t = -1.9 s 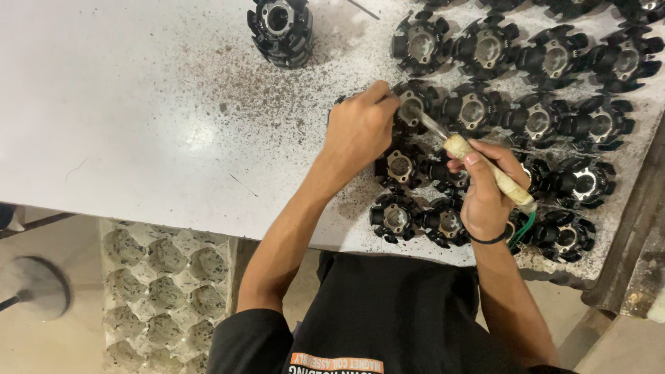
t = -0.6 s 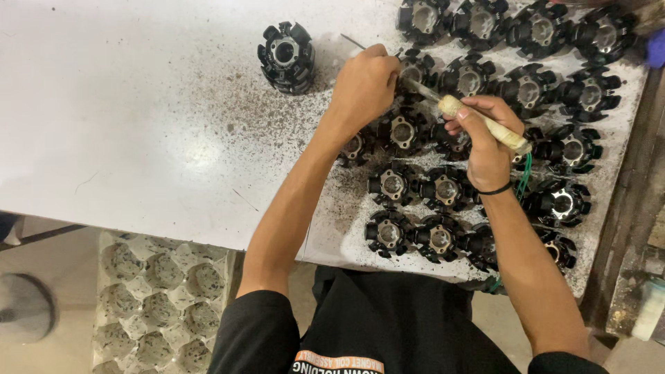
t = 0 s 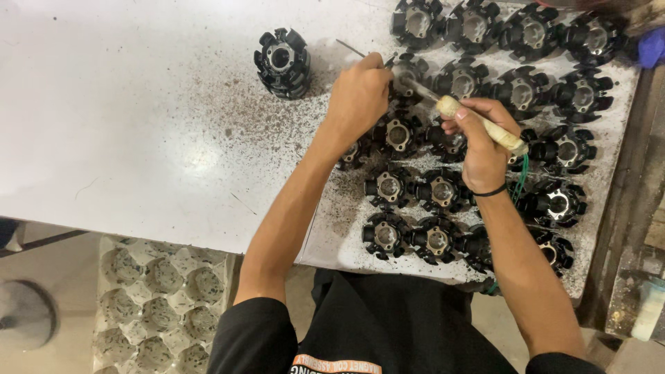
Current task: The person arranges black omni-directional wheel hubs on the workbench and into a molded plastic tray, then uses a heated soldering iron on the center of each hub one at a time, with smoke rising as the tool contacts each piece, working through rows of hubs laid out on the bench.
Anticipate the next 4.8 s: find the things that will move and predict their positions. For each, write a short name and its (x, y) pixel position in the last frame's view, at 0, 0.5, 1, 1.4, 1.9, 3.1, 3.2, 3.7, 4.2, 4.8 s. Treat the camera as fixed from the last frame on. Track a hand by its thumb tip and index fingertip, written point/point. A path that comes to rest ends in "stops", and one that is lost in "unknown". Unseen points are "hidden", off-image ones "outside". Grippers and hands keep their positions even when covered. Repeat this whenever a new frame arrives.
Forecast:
soldering iron with cream handle: (463, 115) (474, 113) (468, 57) (464, 59) (468, 54) (530, 62) (524, 64) (519, 64) (523, 59) (523, 60)
thin solder wire: (310, 226) (314, 212) (320, 194) (320, 198) (323, 199) hidden hidden (351, 169) (352, 171) (362, 164)
left hand: (383, 83)/(389, 81) (383, 77)/(387, 71) outside (390, 18)/(400, 15) (394, 17)/(399, 17) unknown
right hand: (462, 111)/(460, 103) (480, 105)/(478, 98) (466, 49)/(465, 44) (462, 54)/(462, 48) (468, 50)/(467, 47) (528, 57)/(530, 52) (522, 59)/(522, 52) (519, 58)/(517, 51) (524, 55)/(521, 49) (524, 57)/(523, 49)

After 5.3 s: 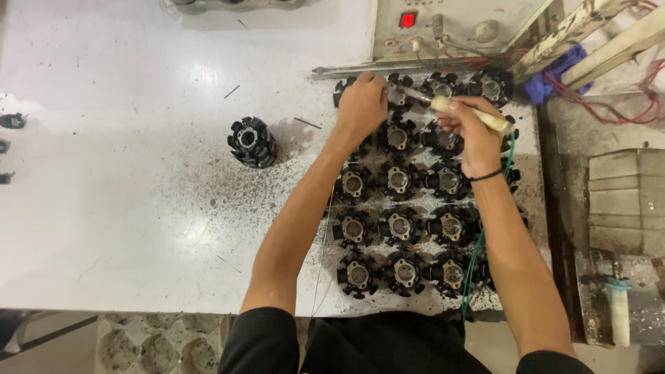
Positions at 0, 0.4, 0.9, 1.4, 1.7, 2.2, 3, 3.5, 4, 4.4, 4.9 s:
soldering iron with cream handle: (454, 108) (449, 163) (446, 164) (451, 162) (446, 164) (458, 214) (449, 220) (450, 221) (448, 221) (462, 276) (457, 277)
thin solder wire: (327, 220) (309, 274) (306, 276) (299, 288) (296, 296) hidden hidden hidden hidden hidden hidden
left hand: (382, 91)/(383, 89) (376, 140)/(382, 136) (379, 141)/(385, 137) (381, 140)/(385, 138) (381, 139)/(385, 136) (380, 175)/(383, 171) (382, 188)/(388, 184) (381, 189)/(387, 185) (385, 182)/(386, 179) (373, 220)/(377, 212) (386, 244)/(388, 237)
right hand: (456, 107)/(453, 102) (448, 162)/(445, 154) (444, 161)/(441, 154) (446, 162)/(445, 153) (444, 162)/(444, 154) (457, 207)/(456, 196) (446, 217)/(446, 208) (449, 220)/(449, 211) (447, 220)/(448, 210) (462, 270)/(462, 259) (456, 277)/(455, 265)

